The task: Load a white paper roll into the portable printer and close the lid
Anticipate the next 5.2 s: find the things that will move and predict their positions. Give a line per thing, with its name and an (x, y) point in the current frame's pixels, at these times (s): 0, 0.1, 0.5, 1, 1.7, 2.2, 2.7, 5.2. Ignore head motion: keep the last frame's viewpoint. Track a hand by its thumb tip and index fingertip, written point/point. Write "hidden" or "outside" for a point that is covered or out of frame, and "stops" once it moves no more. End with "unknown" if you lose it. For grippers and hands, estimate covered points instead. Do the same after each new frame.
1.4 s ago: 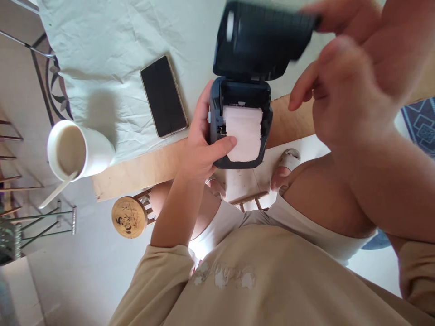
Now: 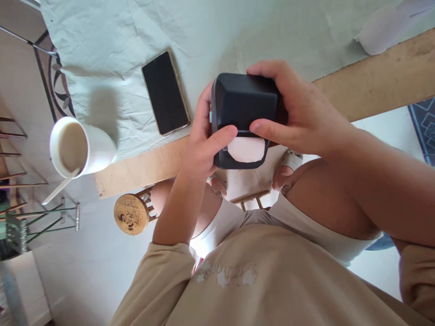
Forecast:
white paper roll with narrow core: (246, 149) (246, 149) (246, 149) (246, 148) (244, 148) (249, 115) (246, 114) hidden
white paper roll with wide core: (390, 25) (390, 25) (390, 25) (390, 25) (390, 25) (390, 25) (390, 25) (258, 91)
left hand: (236, 123)/(229, 89) (236, 122)/(229, 88) (229, 120)/(228, 89) (204, 100)/(233, 90) (207, 102)/(225, 81) (213, 99)/(231, 74) (215, 104)/(235, 77) (224, 109)/(230, 87)
right hand: (249, 129)/(246, 77) (249, 129)/(246, 77) (253, 136)/(250, 84) (252, 134)/(249, 83) (254, 141)/(248, 84) unknown

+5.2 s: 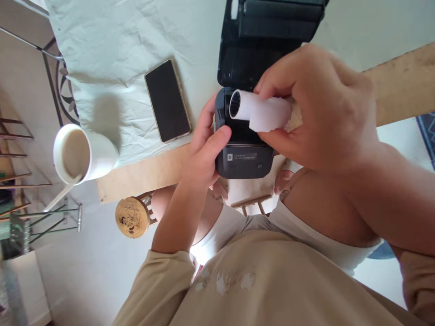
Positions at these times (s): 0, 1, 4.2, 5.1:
white paper roll with narrow core: hidden (324, 71) (324, 71) (270, 110)
white paper roll with wide core: (262, 110) (249, 140) (405, 30) (405, 30)
left hand: (226, 122)/(232, 98) (242, 146)/(229, 96) (220, 116)/(229, 97) (220, 119)/(229, 99)
right hand: (271, 114)/(260, 96) (339, 63)/(305, 26) (339, 77)/(362, 6) (256, 124)/(251, 91)

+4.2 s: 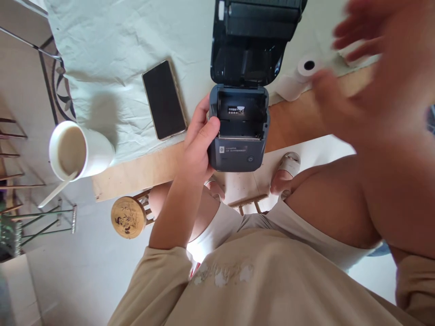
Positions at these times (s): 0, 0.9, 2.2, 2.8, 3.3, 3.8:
white paper roll with narrow core: (298, 79) (257, 108) (242, 153) (239, 155) (237, 161) (241, 125)
left hand: (212, 114)/(221, 96) (212, 116)/(221, 98) (232, 147)/(221, 98) (223, 126)/(228, 106) (204, 111)/(224, 97) (218, 116)/(229, 96)
right hand: (320, 79)/(338, 16) (244, 121)/(240, 90) unknown

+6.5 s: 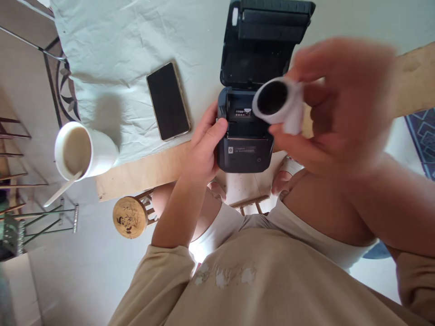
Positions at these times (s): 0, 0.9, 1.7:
white paper roll with wide core: hidden (244, 133) (246, 162)
left hand: (223, 113)/(237, 103) (236, 147)/(226, 102) (219, 124)/(237, 102)

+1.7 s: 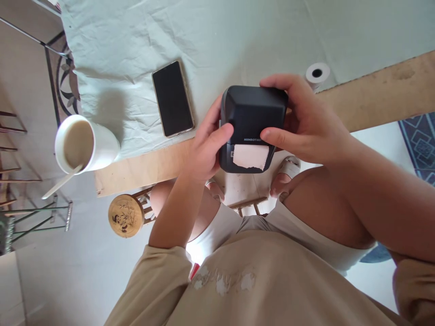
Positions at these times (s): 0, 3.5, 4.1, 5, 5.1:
white paper roll with narrow core: (316, 77) (269, 110) (261, 107) (251, 118) (250, 118)
white paper roll with wide core: (250, 157) (382, 58) stops
left hand: (225, 120)/(242, 100) (224, 121)/(238, 98) (226, 122)/(238, 96) (232, 127)/(241, 94) (232, 126)/(240, 95)
right hand: (259, 135)/(258, 89) (273, 118)/(255, 96) (266, 118)/(263, 107) (280, 105)/(264, 91) (280, 106)/(263, 93)

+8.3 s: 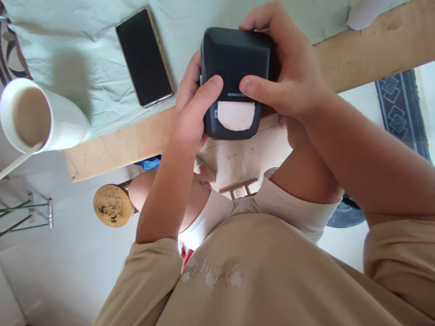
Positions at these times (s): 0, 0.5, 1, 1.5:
black portable printer: (235, 81) (241, 76) (239, 80) (243, 75)
left hand: (217, 72)/(229, 49) (218, 65)/(244, 52) (211, 67)/(236, 46) (211, 54)/(243, 35)
right hand: (244, 86)/(240, 37) (250, 84)/(243, 28) (252, 81)/(242, 32) (251, 86)/(247, 31)

